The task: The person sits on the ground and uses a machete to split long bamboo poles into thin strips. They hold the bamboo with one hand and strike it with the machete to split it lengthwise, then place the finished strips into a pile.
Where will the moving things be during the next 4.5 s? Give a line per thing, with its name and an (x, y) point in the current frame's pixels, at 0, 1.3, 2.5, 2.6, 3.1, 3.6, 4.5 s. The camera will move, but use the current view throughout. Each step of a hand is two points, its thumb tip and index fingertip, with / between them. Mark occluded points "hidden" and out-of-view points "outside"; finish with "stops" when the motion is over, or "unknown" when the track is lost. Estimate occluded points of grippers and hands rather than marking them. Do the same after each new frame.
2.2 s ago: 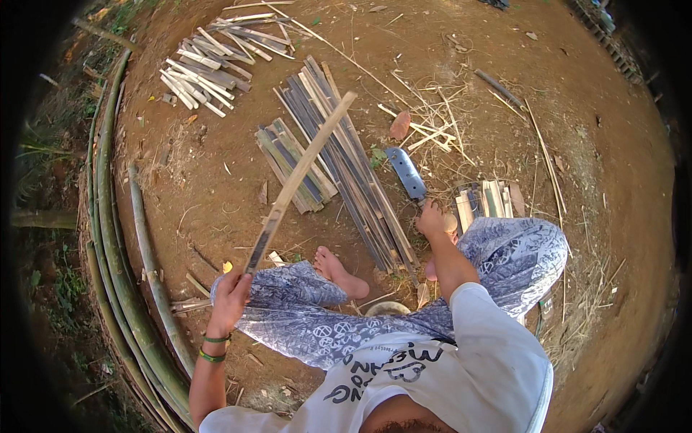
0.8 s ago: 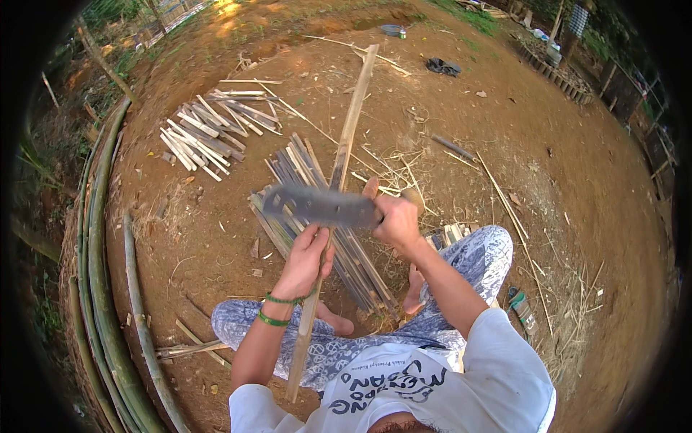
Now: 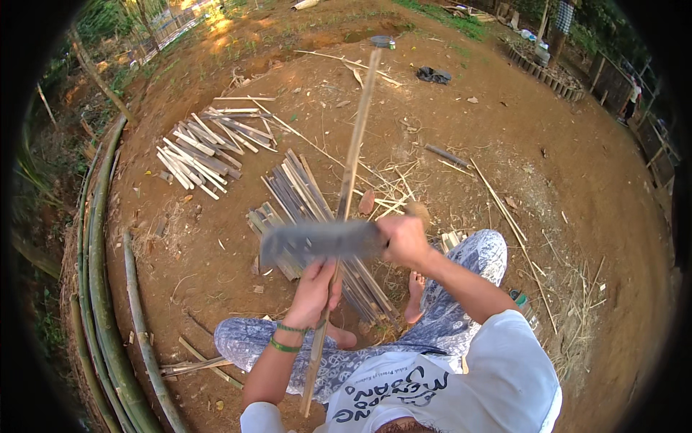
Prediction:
machete with wooden handle: (335, 239) (374, 179) (426, 98) (421, 107) (345, 220) (348, 221) (390, 156)
long bamboo strip: (342, 216) (341, 226) (330, 252) (320, 252) (340, 235) (346, 239) (352, 260)
left hand: (331, 262)/(337, 274) (325, 316)/(330, 325) (311, 356)/(316, 357) (308, 339)/(315, 343) (325, 298)/(331, 313) (326, 313)/(333, 328) (327, 342)/(332, 353)
right hand: (388, 229)/(382, 215) (419, 200)/(417, 193) (435, 130)/(443, 130) (422, 141)/(429, 142) (390, 224)/(391, 214) (391, 233)/(392, 220) (415, 203)/(415, 192)

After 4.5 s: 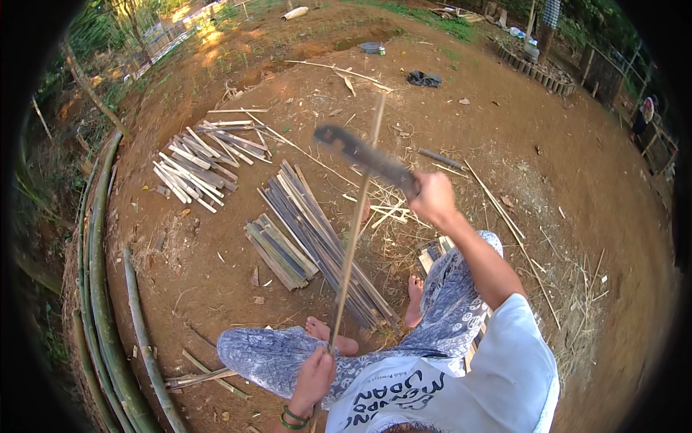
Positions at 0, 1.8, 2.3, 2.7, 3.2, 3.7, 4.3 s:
machete with wooden handle: (378, 163) (354, 213) (426, 107) (363, 156) (317, 280) (334, 209) (360, 189)
long bamboo strip: (347, 268) (326, 247) (327, 267) (316, 240) (318, 226) (324, 240) (338, 237)
left hand: (326, 351)/(333, 362) (317, 358)/(325, 368) (306, 376)/(323, 383) (300, 321)/(322, 321) (309, 287)/(319, 305) (317, 315)/(329, 325) (318, 352)/(328, 358)
right hand: (406, 208)/(405, 197) (401, 217)/(398, 205) (433, 137)/(439, 140) (384, 193)/(389, 184) (351, 270)/(357, 260) (376, 223)/(375, 213) (396, 190)/(400, 184)

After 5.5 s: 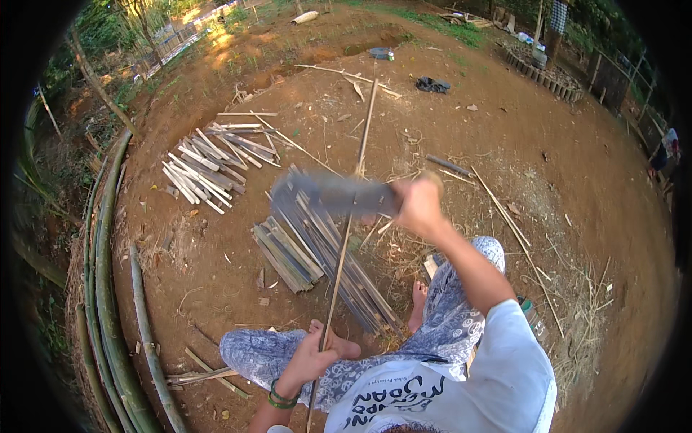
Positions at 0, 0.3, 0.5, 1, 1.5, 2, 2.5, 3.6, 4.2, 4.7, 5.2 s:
machete with wooden handle: (349, 197) (345, 236) (389, 141) (424, 115) (403, 136) (373, 159) (416, 166) (396, 159) (349, 182) (332, 232) (335, 209)
long bamboo strip: (343, 249) (343, 248) (354, 270) (335, 257) (168, 163) (199, 144) (302, 215) (347, 190) (350, 172) (344, 181) (338, 179)
left hand: (340, 349)/(327, 347) (338, 360)/(325, 357) (338, 374)/(325, 373) (314, 380)/(303, 379) (181, 199)/(174, 209) (235, 135)/(248, 142) (321, 190)/(334, 191) (319, 280)/(323, 287) (337, 260)/(345, 259) (342, 262)/(346, 258) (338, 264)/(346, 267)
right hand: (395, 204)/(397, 194) (394, 217)/(392, 205) (424, 174)/(420, 164) (432, 145)/(437, 148) (400, 165)/(406, 178) (360, 190)/(361, 202) (394, 159)/(396, 167) (386, 170)/(393, 180) (382, 206)/(386, 199) (380, 219)/(380, 208) (375, 223)/(376, 211)

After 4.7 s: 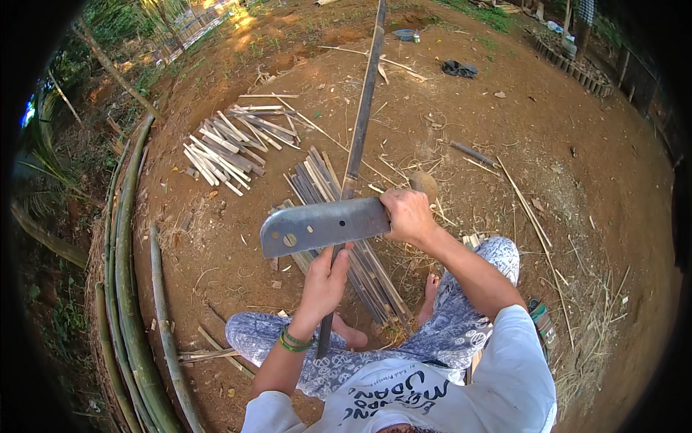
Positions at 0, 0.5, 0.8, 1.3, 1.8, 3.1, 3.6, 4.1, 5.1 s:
machete with wooden handle: (339, 222) (344, 199) (332, 239) (343, 211) (350, 194) (344, 214) (331, 236) (360, 168) (372, 154)
long bamboo strip: (353, 171) (346, 169) (336, 176) (346, 179) (345, 178) (328, 187) (329, 191) (344, 206) (326, 237)
left hand: (345, 256)/(351, 251) (341, 258)/(349, 261) (337, 254)/(346, 262) (335, 255)/(345, 270) (330, 262)/(339, 282) (308, 262)/(320, 282) (311, 262)/(323, 292) (320, 286)/(330, 314) (297, 338)/(306, 363)
right hand: (391, 212)/(392, 200) (386, 215)/(388, 203) (378, 228)/(382, 215) (386, 217)/(389, 208) (384, 213)/(390, 202) (381, 230)/(382, 220) (374, 219)/(384, 209) (408, 195)/(410, 181) (413, 165)/(410, 150)

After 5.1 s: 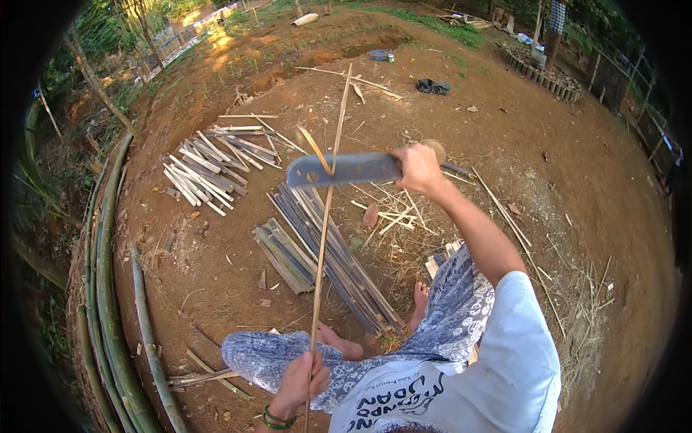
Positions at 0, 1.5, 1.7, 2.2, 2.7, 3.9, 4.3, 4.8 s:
machete with wooden handle: (359, 168) (334, 238) (365, 182) (359, 196) (349, 238) (421, 151) (405, 149) (342, 229)
long bamboo strip: (322, 247) (349, 202) (360, 209) (344, 213) (341, 201) (350, 239) (332, 257) (339, 217)
left hand: (302, 347)/(314, 372) (350, 247)/(355, 242) (351, 271)/(356, 259) (323, 306)/(328, 297) (331, 305)/(317, 287) (328, 346)/(334, 346) (317, 315)/(329, 321) (334, 270)/(341, 284)
right hand: (398, 176)/(394, 162) (375, 229)/(378, 216) (398, 208)/(401, 199) (398, 215)/(399, 200) (389, 229)/(389, 218) (433, 168)/(439, 170) (425, 177)/(427, 172) (382, 229)/(383, 215)

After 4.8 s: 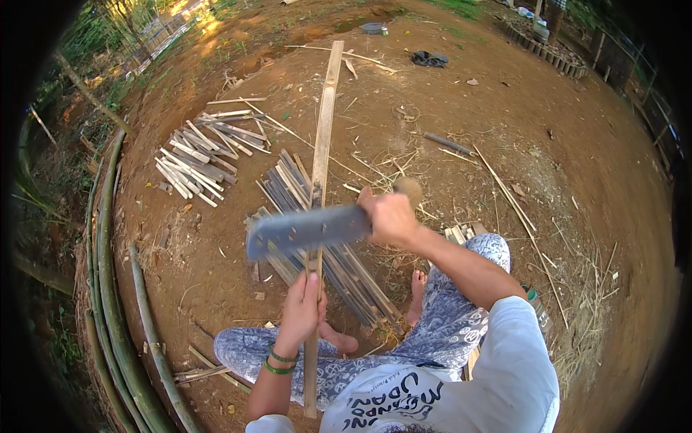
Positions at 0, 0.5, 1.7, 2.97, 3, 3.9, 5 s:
machete with wooden handle: (324, 226) (342, 176) (353, 176) (383, 123) (396, 109) (340, 175) (389, 209)
long bamboo strip: (317, 216) (314, 240) (320, 256) (317, 275) (329, 262) (324, 256) (211, 233)
left hand: (314, 276)/(322, 290) (306, 312)/(310, 325) (310, 361)/(315, 369) (302, 383)/(303, 395) (302, 393)/(304, 403) (311, 359)/(312, 376) (229, 256)/(230, 256)
right hand: (369, 224)/(370, 209) (378, 200)/(385, 186) (390, 184)/(399, 170) (412, 155)/(412, 146) (422, 146)/(422, 140) (383, 196)/(384, 184) (398, 224)/(406, 224)

